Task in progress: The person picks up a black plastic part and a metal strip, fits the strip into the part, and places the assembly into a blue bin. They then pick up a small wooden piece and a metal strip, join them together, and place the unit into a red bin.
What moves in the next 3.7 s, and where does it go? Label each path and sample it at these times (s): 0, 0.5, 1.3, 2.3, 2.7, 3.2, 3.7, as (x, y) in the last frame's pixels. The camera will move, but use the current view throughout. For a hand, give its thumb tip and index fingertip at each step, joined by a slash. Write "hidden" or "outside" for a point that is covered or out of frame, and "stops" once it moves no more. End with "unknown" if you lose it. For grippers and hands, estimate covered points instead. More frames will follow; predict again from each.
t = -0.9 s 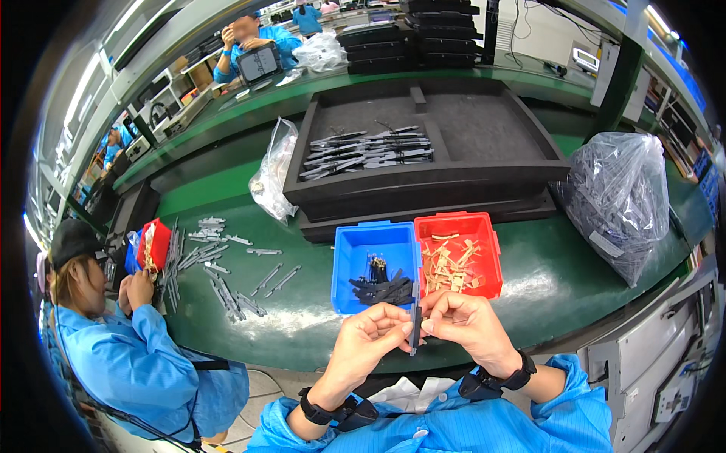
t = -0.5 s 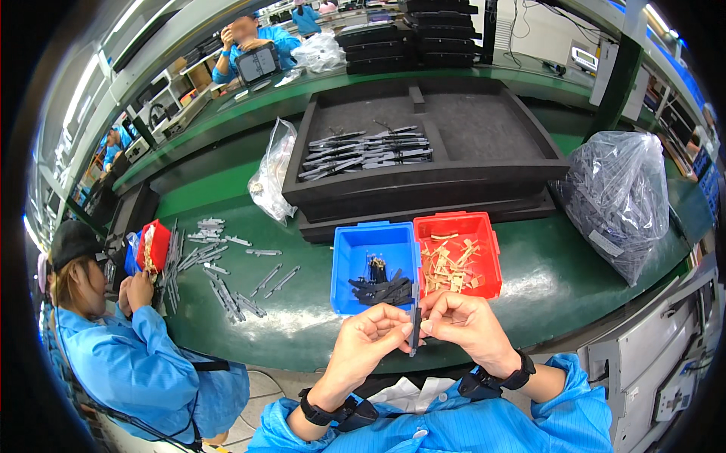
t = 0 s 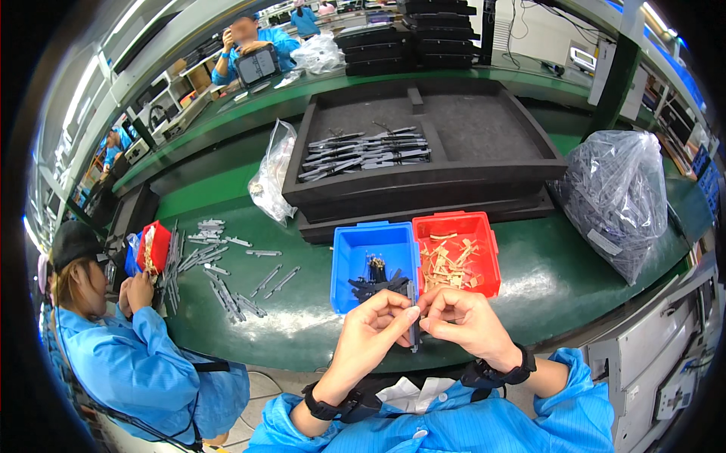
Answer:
gray and black plastic strip assembly: (415, 324) (411, 319) (410, 312) (412, 301) (410, 310) (405, 304) (402, 309)
left hand: (412, 312)/(411, 308) (410, 306)/(410, 307) (408, 300)/(408, 302) (417, 316)/(412, 307) (407, 301)/(414, 305) (411, 305)/(395, 296) (396, 300)/(397, 290)
right hand: (426, 326)/(433, 326) (418, 323)/(432, 322) (419, 340)/(429, 314) (428, 327)/(415, 319) (422, 332)/(413, 330) (417, 326)/(417, 329) (416, 318)/(398, 324)

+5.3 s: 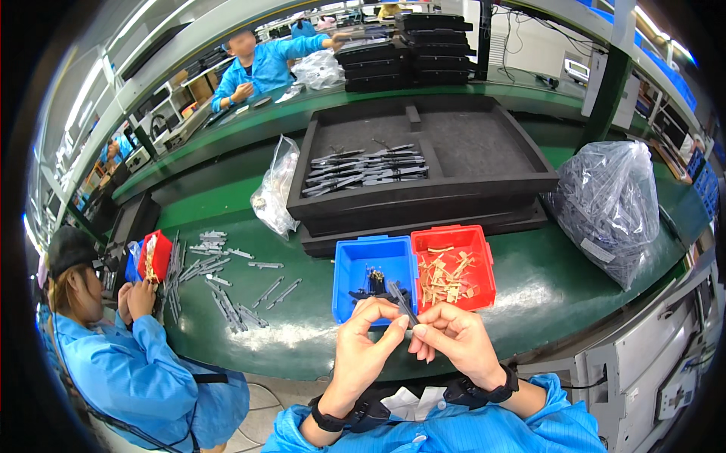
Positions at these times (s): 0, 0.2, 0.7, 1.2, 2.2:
gray and black plastic strip assembly: (407, 310) (406, 310) (405, 310) (407, 309) (387, 127)
left hand: (404, 322)/(400, 321) (402, 322)/(397, 321) (402, 322)/(397, 320) (407, 322)/(404, 324) (344, 296)/(343, 287)
right hand: (420, 326)/(414, 327) (420, 326)/(414, 327) (419, 326)/(415, 328) (421, 325)/(417, 327) (413, 121)/(411, 118)

